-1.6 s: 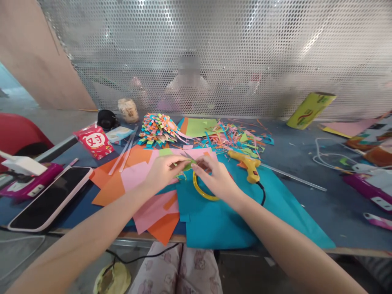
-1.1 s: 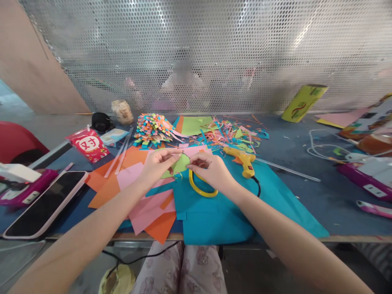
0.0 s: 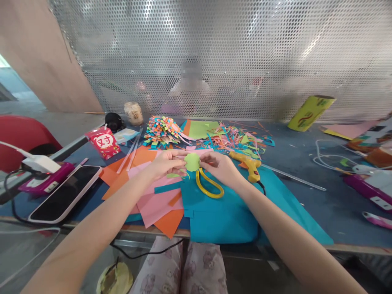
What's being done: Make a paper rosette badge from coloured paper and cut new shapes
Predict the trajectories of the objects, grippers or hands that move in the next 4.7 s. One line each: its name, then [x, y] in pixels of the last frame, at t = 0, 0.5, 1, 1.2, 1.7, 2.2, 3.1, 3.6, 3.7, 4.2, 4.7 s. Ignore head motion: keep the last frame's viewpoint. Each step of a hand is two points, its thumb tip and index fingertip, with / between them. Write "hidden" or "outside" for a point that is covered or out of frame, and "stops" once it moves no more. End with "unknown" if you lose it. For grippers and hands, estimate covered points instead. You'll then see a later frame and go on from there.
scissors with red and yellow handles: [207, 177] [207, 177] [207, 177] [207, 177] [207, 177] [207, 177] [207, 177] [207, 177] [207, 177] [199, 169] [204, 155]
green paper circle: [192, 162] [183, 150] [182, 150] [181, 151] [180, 148] [182, 148] [184, 148] [187, 150] [186, 149] [185, 148] [176, 142]
thin green paper trimming: [188, 176] hidden hidden hidden [191, 184] [195, 187] [224, 153] [238, 137] hidden hidden hidden
left hand: [186, 164]/[190, 154] [181, 154]/[182, 149] [182, 152]/[178, 150] [181, 153]/[178, 151] [179, 151]/[176, 148] [181, 150]/[176, 149] [183, 149]/[179, 150] [185, 151]/[179, 149] [185, 152]/[179, 148] [182, 148]/[181, 148] [177, 142]/[175, 145]
right hand: [200, 164]/[199, 162] [190, 182]/[181, 181] [193, 178]/[179, 178] [197, 173]/[187, 176] [194, 185]/[186, 180] [212, 167]/[207, 167] [194, 187]/[189, 178] [240, 142]/[232, 140] [244, 135]/[236, 131] [216, 181]/[216, 174] [208, 162]/[214, 161]

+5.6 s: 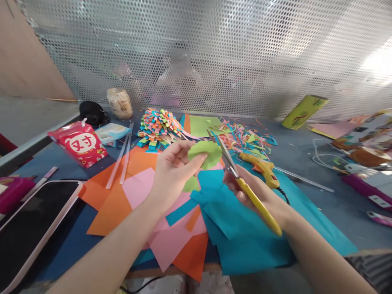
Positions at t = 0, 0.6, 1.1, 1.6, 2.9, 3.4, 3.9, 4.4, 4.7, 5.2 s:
scissors with red and yellow handles: [238, 176] [237, 178] [238, 179] [237, 179] [239, 179] [242, 179] [254, 168] [260, 179] [262, 180] [264, 187]
green paper circle: [205, 154] [205, 154] [205, 154] [204, 154] [212, 160] [212, 160] [210, 159] [224, 187] [226, 188] [222, 175]
left hand: [207, 154]/[199, 150] [209, 155]/[200, 150] [208, 155]/[200, 149] [208, 154]/[199, 149] [216, 161]/[212, 165] [213, 158]/[212, 163] [212, 160]/[208, 162] [227, 188]/[222, 191] [231, 186]/[223, 181] [227, 174]/[219, 173]
right hand: [232, 191]/[225, 184] [234, 193]/[226, 185] [233, 193]/[227, 187] [233, 191]/[228, 188] [237, 190]/[234, 190] [238, 190]/[237, 193] [247, 174]/[241, 178] [227, 188]/[239, 177] [227, 190]/[237, 180] [229, 196]/[237, 182]

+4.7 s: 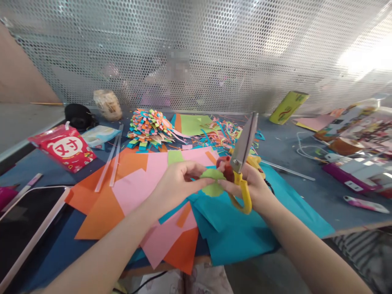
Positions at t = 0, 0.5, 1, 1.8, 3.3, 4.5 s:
scissors with red and yellow handles: [238, 171] [235, 177] [232, 178] [227, 179] stops
green paper circle: [213, 182] [208, 170] [193, 157] [194, 160] [193, 158] [200, 163]
left hand: [216, 180]/[210, 176] [212, 168]/[205, 168] [199, 154]/[194, 158] [200, 155]/[192, 164] [198, 154]/[190, 162] [202, 160]/[196, 167]

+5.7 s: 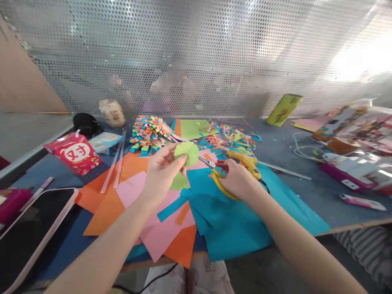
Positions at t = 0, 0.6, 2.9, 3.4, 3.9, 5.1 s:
scissors with red and yellow handles: [217, 171] [216, 182] [216, 182] [216, 182] [216, 182] [222, 152]
green paper circle: [187, 154] [192, 161] [181, 175] stops
pink paper sheet: [157, 226] [157, 226] [157, 226] [157, 226] [157, 226] [170, 216]
left hand: [189, 155]/[187, 150] [198, 167]/[193, 160] unknown
right hand: [212, 174]/[219, 169] [201, 168]/[201, 171] [190, 180]/[183, 176] [189, 204]/[176, 198] [193, 180]/[184, 179] [207, 154]/[217, 151]

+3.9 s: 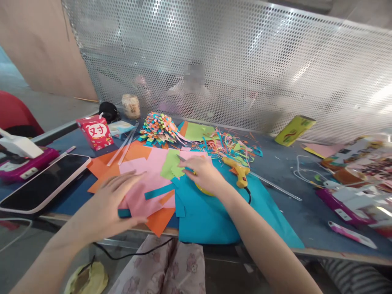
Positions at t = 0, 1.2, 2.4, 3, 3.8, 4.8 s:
scissors with red and yellow handles: [202, 178] [215, 151] [229, 141] [219, 146] [216, 149] [227, 150]
pink paper sheet: [142, 189] [155, 189] [155, 186] [151, 195] [148, 191] hidden
right hand: [184, 172]/[177, 169] [201, 152]/[211, 151] [213, 141]/[225, 143] [206, 150]/[214, 146] [198, 153]/[208, 149] [196, 155]/[206, 151]

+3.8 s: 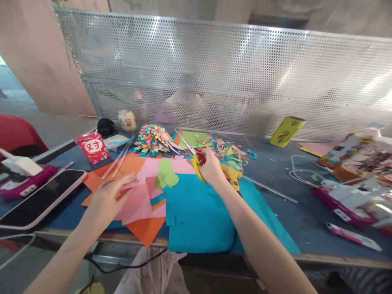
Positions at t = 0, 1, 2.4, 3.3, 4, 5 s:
scissors with red and yellow handles: [196, 156] [196, 159] [186, 170] [185, 171] [184, 171] [181, 170]
pink paper sheet: [136, 201] hidden [155, 162] [158, 165] [157, 165] [169, 165]
right hand: [188, 161]/[197, 156] [182, 163]/[194, 158] [180, 177]/[193, 175] [177, 179]/[191, 177] [180, 179]/[194, 177] [173, 176]/[185, 176]

